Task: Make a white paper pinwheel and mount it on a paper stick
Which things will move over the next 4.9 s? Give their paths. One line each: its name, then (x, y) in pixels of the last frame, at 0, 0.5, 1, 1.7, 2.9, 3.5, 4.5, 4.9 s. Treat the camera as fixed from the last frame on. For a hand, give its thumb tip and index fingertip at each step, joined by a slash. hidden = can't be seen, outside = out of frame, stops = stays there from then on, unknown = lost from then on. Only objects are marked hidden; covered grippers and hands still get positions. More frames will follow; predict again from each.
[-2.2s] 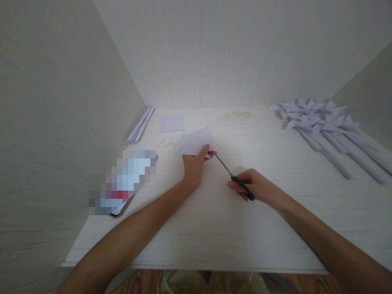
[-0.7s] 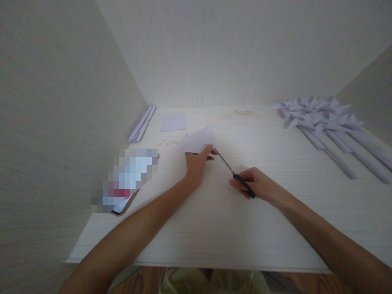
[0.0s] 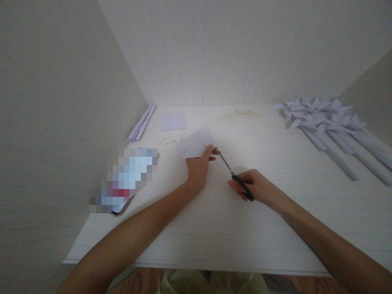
white paper square with diagonal cuts: (196, 144) (194, 143) (194, 144) (191, 144) (194, 143) (218, 148) stops
black-handled scissors: (233, 174) (232, 174) (232, 174) (228, 174) (234, 165) (253, 152) stops
left hand: (212, 144)/(213, 147) (211, 144)/(213, 148) (210, 145)/(212, 148) (208, 144)/(211, 148) (210, 143)/(211, 146) (232, 156)/(231, 157) stops
right hand: (226, 183)/(242, 195) (225, 184)/(241, 195) (224, 184)/(240, 195) (220, 183)/(236, 194) (224, 177)/(236, 188) (233, 163)/(235, 162) stops

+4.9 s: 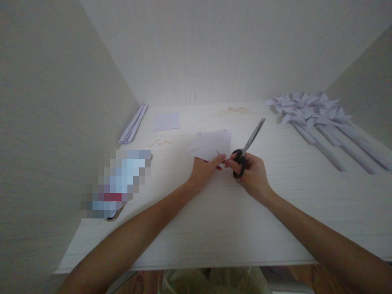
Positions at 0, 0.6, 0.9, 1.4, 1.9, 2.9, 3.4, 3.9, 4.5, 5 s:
white paper square with diagonal cuts: (211, 145) (212, 146) (212, 146) (208, 144) (214, 146) (224, 150) (207, 141) (210, 141) (213, 140) (213, 141)
black-handled scissors: (244, 150) (243, 151) (243, 151) (243, 151) (246, 149) (268, 139) (242, 148) stops
left hand: (225, 154)/(224, 157) (224, 154)/(224, 158) (225, 155)/(224, 157) (222, 151)/(221, 155) (228, 155)/(227, 159) (231, 164)/(229, 153) (221, 149)/(218, 148) (223, 150)/(220, 152) (226, 154)/(221, 156) (225, 154)/(223, 157)
right hand: (225, 160)/(229, 161) (226, 161)/(228, 162) (225, 161)/(228, 162) (225, 161)/(227, 163) (228, 157)/(231, 158) (248, 145)/(248, 148) (227, 160)/(227, 161) (224, 165)/(229, 163) (226, 164)/(229, 164) (225, 162)/(229, 166)

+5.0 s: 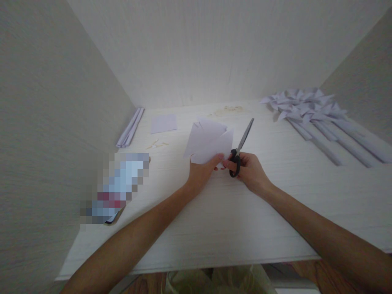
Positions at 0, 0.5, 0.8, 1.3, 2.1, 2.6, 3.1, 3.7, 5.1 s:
white paper square with diagonal cuts: (209, 141) (210, 144) (205, 143) (182, 140) (183, 141) (184, 140) (184, 140) (184, 143) (180, 145)
black-handled scissors: (239, 149) (239, 149) (237, 149) (224, 167) (224, 169) (225, 169) (224, 169) (225, 169) (219, 169)
left hand: (222, 153)/(220, 156) (223, 155)/(222, 157) (219, 153)/(216, 152) (199, 141)/(199, 142) (201, 142)/(200, 142) (201, 142)/(200, 143) (201, 142)/(200, 143) (201, 142)/(202, 144) (198, 141)/(198, 143)
right hand: (222, 161)/(226, 165) (221, 163)/(226, 166) (221, 165)/(224, 164) (221, 177)/(233, 187) (220, 179)/(235, 188) (221, 178)/(236, 188) (221, 178)/(236, 188) (221, 178)/(236, 188) (212, 177)/(226, 188)

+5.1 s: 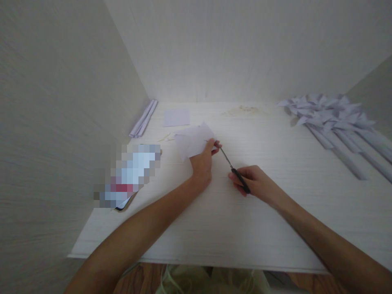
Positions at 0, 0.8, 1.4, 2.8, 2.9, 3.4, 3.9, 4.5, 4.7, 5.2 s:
white paper square with diagonal cuts: (195, 140) (194, 140) (194, 141) (194, 140) (194, 140) (195, 140) (195, 140) (213, 144) (220, 145) (221, 145)
black-handled scissors: (233, 169) (233, 169) (232, 169) (232, 169) (232, 169) (232, 169) (231, 168) (256, 149) (259, 150) (259, 151)
left hand: (214, 138)/(214, 141) (213, 139)/(213, 141) (212, 138)/(213, 140) (213, 138)/(212, 139) (213, 138)/(212, 140) (214, 139)/(213, 139) (214, 138)/(213, 140) (230, 147)/(226, 146) (237, 152)/(232, 150) (239, 154)/(234, 152)
right hand: (225, 176)/(239, 189) (225, 176)/(239, 188) (225, 177)/(240, 189) (226, 177)/(240, 190) (226, 176)/(240, 190) (226, 177)/(237, 189) (225, 176)/(238, 189) (238, 161)/(238, 162) stops

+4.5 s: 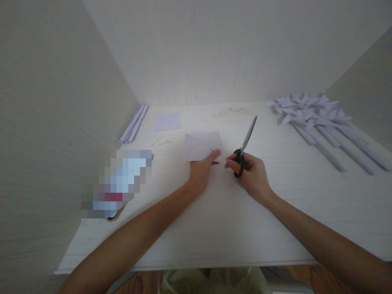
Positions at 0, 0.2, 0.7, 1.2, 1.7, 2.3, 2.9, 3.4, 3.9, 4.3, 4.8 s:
white paper square with diagonal cuts: (203, 146) (209, 147) stops
left hand: (219, 149)/(215, 148) (225, 153)/(222, 151) (227, 155)/(223, 153) (227, 155)/(223, 154) stops

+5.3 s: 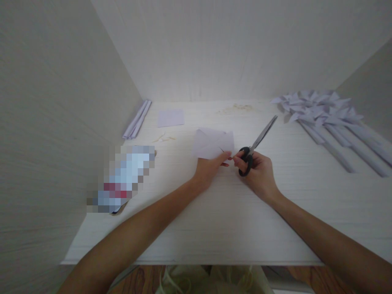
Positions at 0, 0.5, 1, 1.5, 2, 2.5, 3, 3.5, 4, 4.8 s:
black-handled scissors: (252, 149) (251, 149) (252, 150) (252, 149) (251, 147) (251, 146) (251, 146) (251, 146) (251, 146) (260, 144)
right hand: (234, 158)/(235, 160) (233, 159)/(234, 159) (232, 160)/(234, 159) (232, 161)/(235, 160) (233, 162)/(236, 158) (234, 158)/(235, 156) (233, 157)/(235, 157) (234, 157)/(235, 157) (234, 157)/(235, 157) (240, 154)/(242, 157)

